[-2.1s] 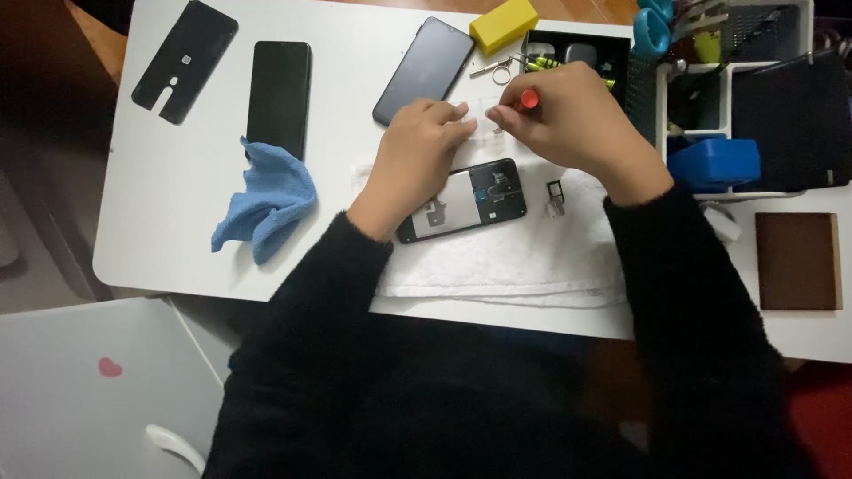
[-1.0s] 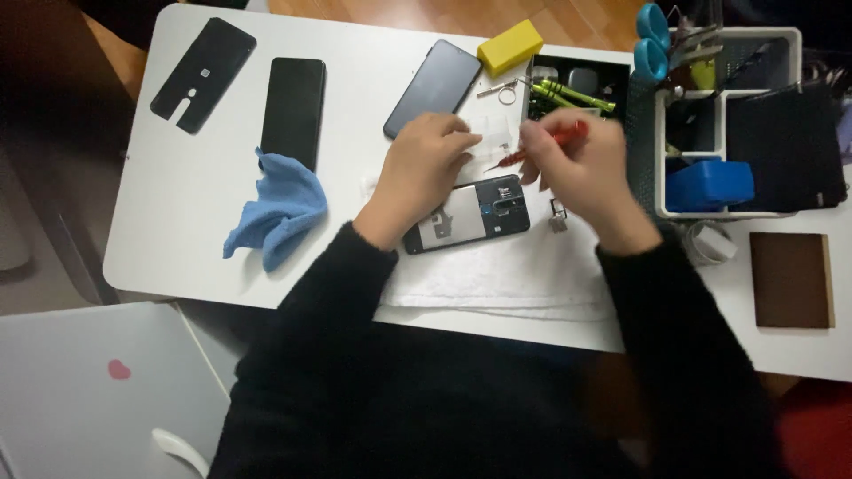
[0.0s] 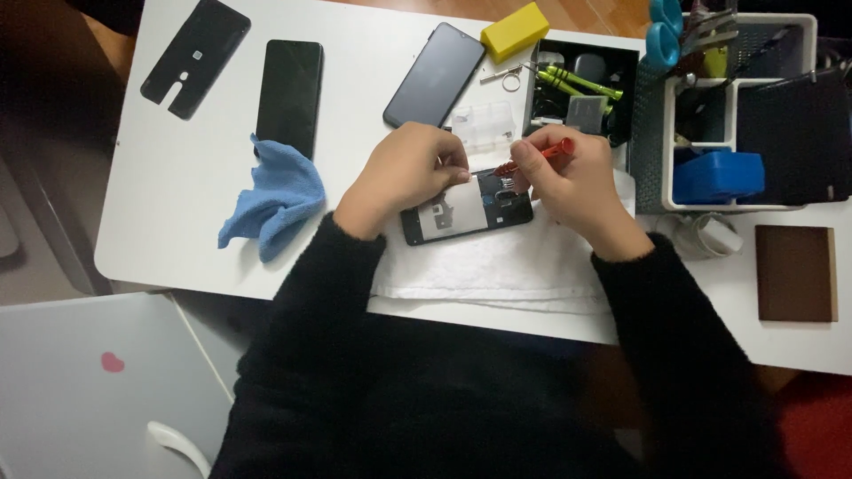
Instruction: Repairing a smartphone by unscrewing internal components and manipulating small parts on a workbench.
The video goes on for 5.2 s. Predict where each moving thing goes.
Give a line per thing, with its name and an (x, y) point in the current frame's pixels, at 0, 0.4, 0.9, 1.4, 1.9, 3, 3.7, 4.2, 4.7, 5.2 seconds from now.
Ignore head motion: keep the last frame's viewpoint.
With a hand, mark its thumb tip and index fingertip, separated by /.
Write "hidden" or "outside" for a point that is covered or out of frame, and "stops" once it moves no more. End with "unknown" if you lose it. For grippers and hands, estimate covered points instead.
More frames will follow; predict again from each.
red precision screwdriver: (531, 158) (528, 161) (527, 164) (526, 165) (507, 161) hidden hidden hidden hidden hidden
left hand: (463, 174)/(465, 169) (464, 173)/(467, 167) (463, 170)/(463, 165) (465, 170)/(466, 165) (484, 179)/(484, 150) (482, 183)/(505, 172) (497, 171)/(506, 160) (500, 173)/(510, 150) (501, 166)/(505, 151) (496, 181)/(505, 166)
right hand: (516, 141)/(512, 158) (510, 145)/(508, 160) (507, 148)/(508, 160) (507, 152)/(506, 160) (479, 153)/(496, 172) (507, 158)/(499, 168) (496, 150)/(510, 159) (511, 140)/(528, 156) (491, 143)/(519, 150) (485, 151)/(508, 161)

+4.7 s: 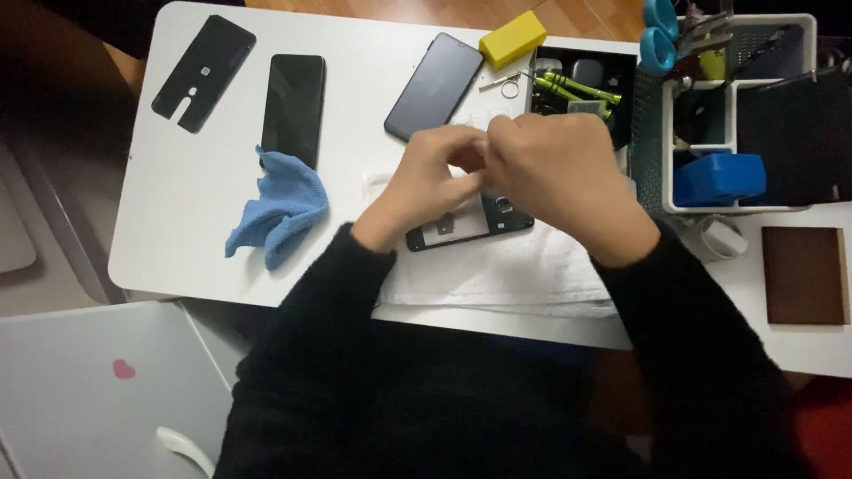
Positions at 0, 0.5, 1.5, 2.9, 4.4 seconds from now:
left hand: (500, 173)/(504, 157) (495, 187)/(504, 173) (462, 162)/(485, 148) (468, 159)/(484, 149) (472, 161)/(487, 148)
right hand: (489, 150)/(517, 156) (484, 158)/(506, 168) (535, 139)/(539, 144) (539, 137)/(547, 147) (537, 136)/(537, 148)

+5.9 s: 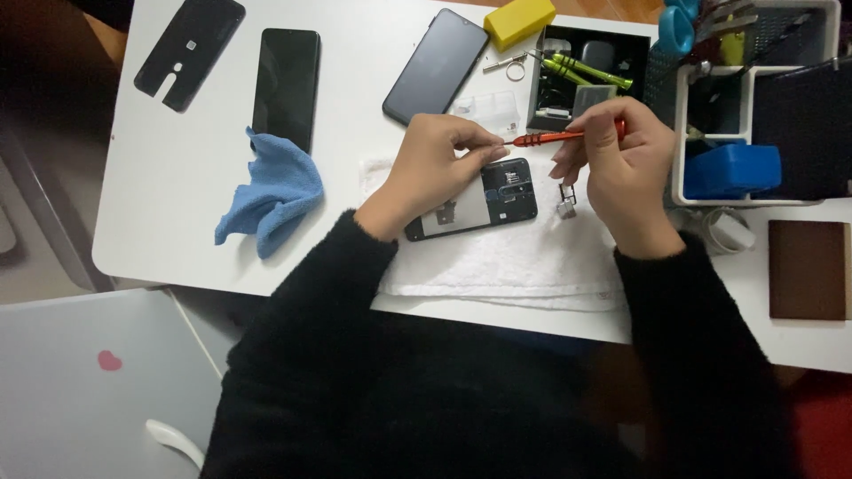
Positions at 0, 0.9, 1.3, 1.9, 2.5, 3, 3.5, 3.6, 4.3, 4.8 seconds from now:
red precision screwdriver: (564, 134) (563, 138) (546, 159) (539, 154) (561, 140) (560, 134) (558, 132) (561, 132) (574, 133) (577, 134)
left hand: (504, 149)/(505, 144) (503, 154)/(503, 147) (489, 161)/(491, 156) (481, 161)/(487, 156) (490, 161)/(495, 149) (472, 151)/(484, 141) (473, 152)/(483, 141) (473, 151)/(484, 139) (510, 162)/(505, 161) (515, 166)/(504, 163)
right hand: (604, 106)/(573, 127) (595, 114)/(569, 131) (546, 149)/(550, 159) (526, 151)/(530, 142) (568, 125)/(544, 136) (548, 120)/(542, 127) (546, 120)/(539, 125) (553, 121)/(545, 127) (578, 115)/(562, 127) (584, 115)/(564, 128)

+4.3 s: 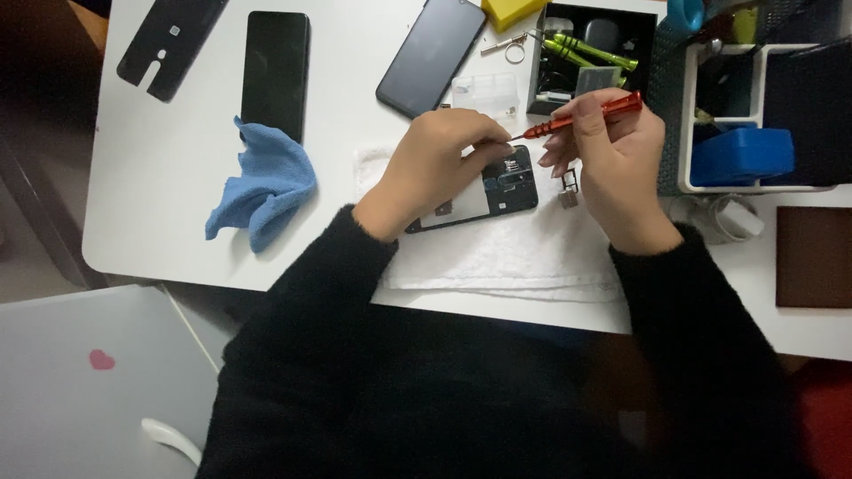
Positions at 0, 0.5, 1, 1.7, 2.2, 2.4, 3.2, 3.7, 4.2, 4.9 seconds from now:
red precision screwdriver: (576, 118) (579, 119) (581, 122) (572, 133) (568, 136) (575, 137) (545, 152) (529, 165) hidden hidden
left hand: (510, 149)/(504, 149) (514, 154)/(503, 151) (516, 155)/(501, 156) (507, 151)/(490, 159) (499, 159)/(503, 130) (490, 173)/(486, 140) (483, 171)/(479, 147) (537, 179)/(524, 140) (531, 179)/(549, 156) (528, 193)/(527, 169)
right hand: (581, 99)/(564, 112) (588, 99)/(566, 113) (586, 102)/(566, 114) (558, 126)/(548, 129) (565, 119)/(546, 130) (575, 115)/(553, 132) (529, 134)/(529, 149) (516, 170)/(527, 184) (528, 159)/(506, 148) (520, 169)/(564, 190)

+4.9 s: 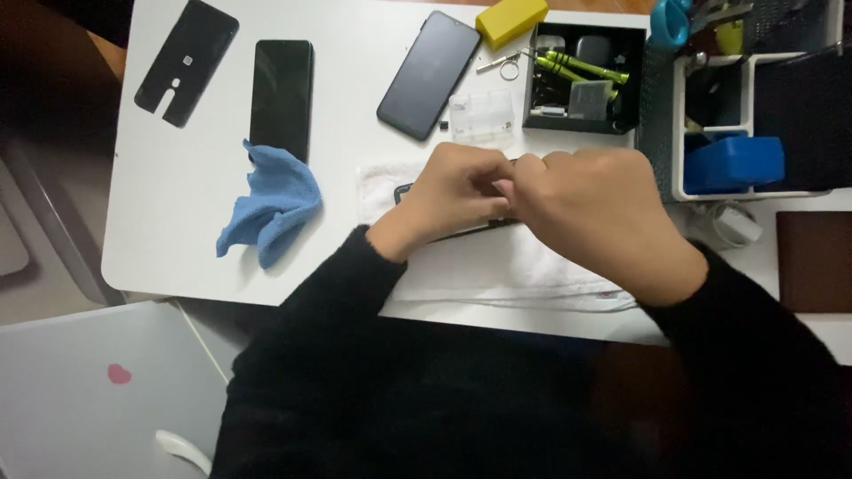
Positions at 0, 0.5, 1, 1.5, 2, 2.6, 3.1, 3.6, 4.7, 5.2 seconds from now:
opened smartphone with exposed internals: (463, 218) (463, 218) (463, 218) (466, 213) (474, 196) stops
left hand: (525, 207)/(524, 185) (530, 204)/(515, 200) (522, 204)/(530, 193) (467, 256)/(487, 173) (482, 226)/(496, 156) (476, 163)/(486, 129) (503, 170)/(506, 150) (506, 168)/(505, 161) (516, 172)/(510, 169) (519, 190)/(515, 155)
right hand: (516, 185)/(558, 204) (504, 189)/(557, 197) (525, 183)/(550, 189) (574, 125)/(568, 125) (547, 136)/(543, 123) (568, 126)/(562, 126) (594, 122)/(571, 133) (599, 124)/(573, 132) (610, 134)/(583, 143) (596, 138)/(576, 141)

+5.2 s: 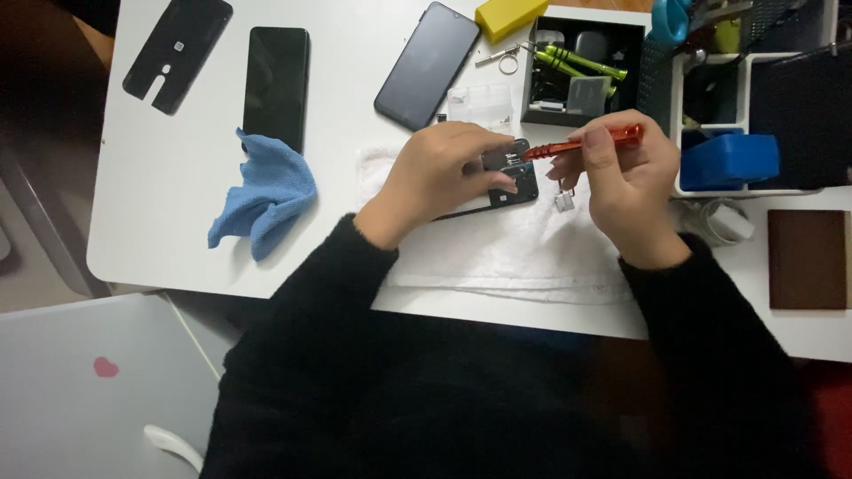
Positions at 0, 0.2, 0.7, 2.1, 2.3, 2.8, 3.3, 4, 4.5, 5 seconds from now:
red precision screwdriver: hidden hidden (547, 166) (519, 176) (508, 174) hidden hidden hidden hidden hidden
left hand: (516, 181)/(512, 146) (502, 186)/(498, 147) (472, 195)/(472, 157) (507, 198)/(510, 187) (501, 198)/(516, 190) (510, 200)/(502, 179) (513, 184)/(520, 169) (509, 195)/(505, 173) (508, 195)/(499, 174) (512, 196)/(511, 183)
right hand: (595, 129)/(574, 132) (596, 127)/(574, 136) (548, 151)/(541, 160) (488, 175)/(519, 186) (504, 182)/(499, 159) (469, 186)/(508, 171) (512, 170)/(530, 171) (516, 160)/(532, 172) (515, 176)/(536, 184) (494, 180)/(523, 183)

